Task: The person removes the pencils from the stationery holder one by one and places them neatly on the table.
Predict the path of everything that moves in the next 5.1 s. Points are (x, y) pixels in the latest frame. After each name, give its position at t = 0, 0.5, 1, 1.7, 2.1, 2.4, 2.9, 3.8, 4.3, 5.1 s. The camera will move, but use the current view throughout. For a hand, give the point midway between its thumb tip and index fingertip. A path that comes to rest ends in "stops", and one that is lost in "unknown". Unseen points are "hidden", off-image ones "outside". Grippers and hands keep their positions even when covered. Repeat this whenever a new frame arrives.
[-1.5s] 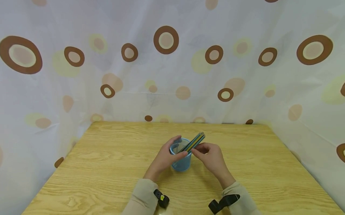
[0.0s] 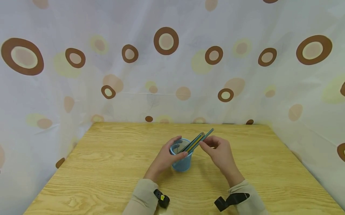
teal striped pencil: (198, 143) (203, 139) (208, 135) (211, 142) (209, 151) (208, 154) (205, 162) (202, 167) (202, 170) (201, 171)
right hand: (202, 141) (206, 138) (211, 134) (213, 136) (211, 141) (209, 144) (206, 149) (204, 158) stops

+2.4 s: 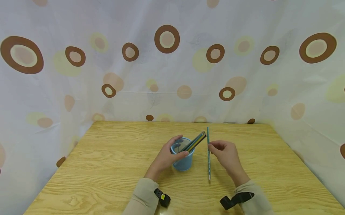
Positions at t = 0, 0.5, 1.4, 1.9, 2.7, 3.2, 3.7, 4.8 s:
teal striped pencil: (209, 153) (206, 161) (203, 167) (203, 169) stops
right hand: (211, 143) (207, 149) (205, 157) (205, 160) (205, 160) (206, 159) (205, 158) (205, 148)

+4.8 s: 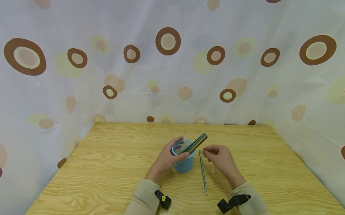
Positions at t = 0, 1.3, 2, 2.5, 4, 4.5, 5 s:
dark navy pencil: (193, 150) (193, 150) (193, 150) (193, 150) (203, 141) (206, 139) (213, 136)
right hand: (205, 150) (201, 147) (199, 147) (199, 147) (208, 138) (212, 136) (217, 133)

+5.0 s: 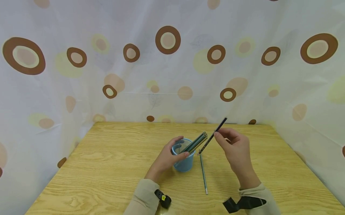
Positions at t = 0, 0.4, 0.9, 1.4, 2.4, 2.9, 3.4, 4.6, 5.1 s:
dark navy pencil: (213, 136) (213, 137) (213, 143) (212, 150) (209, 160) (209, 162) (208, 164) (208, 169) (207, 171)
right hand: (217, 132) (217, 133) (216, 135) (214, 139) (211, 146) (210, 149) (210, 151) (209, 157) (208, 159)

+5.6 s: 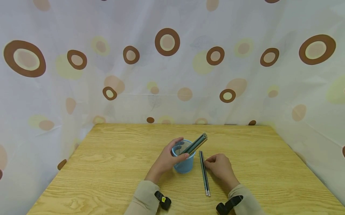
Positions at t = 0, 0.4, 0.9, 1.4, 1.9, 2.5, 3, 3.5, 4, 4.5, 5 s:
right hand: (208, 161) (208, 160) (208, 159) (208, 155) (208, 150) (208, 146) (207, 144) (204, 145) (201, 147) (198, 149) (198, 149)

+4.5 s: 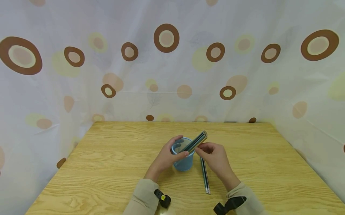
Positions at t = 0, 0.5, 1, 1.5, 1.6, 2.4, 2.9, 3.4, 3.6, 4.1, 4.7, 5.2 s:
yellow pencil: (194, 149) (194, 149) (196, 147) (199, 143) (200, 143) (206, 138) (209, 137) (211, 136) (213, 135) (216, 134) (218, 135) (220, 137)
right hand: (198, 148) (198, 147) (201, 144) (205, 141) (205, 140) (210, 136) (214, 134) (216, 133) (217, 133) (221, 131) (223, 131) (224, 130)

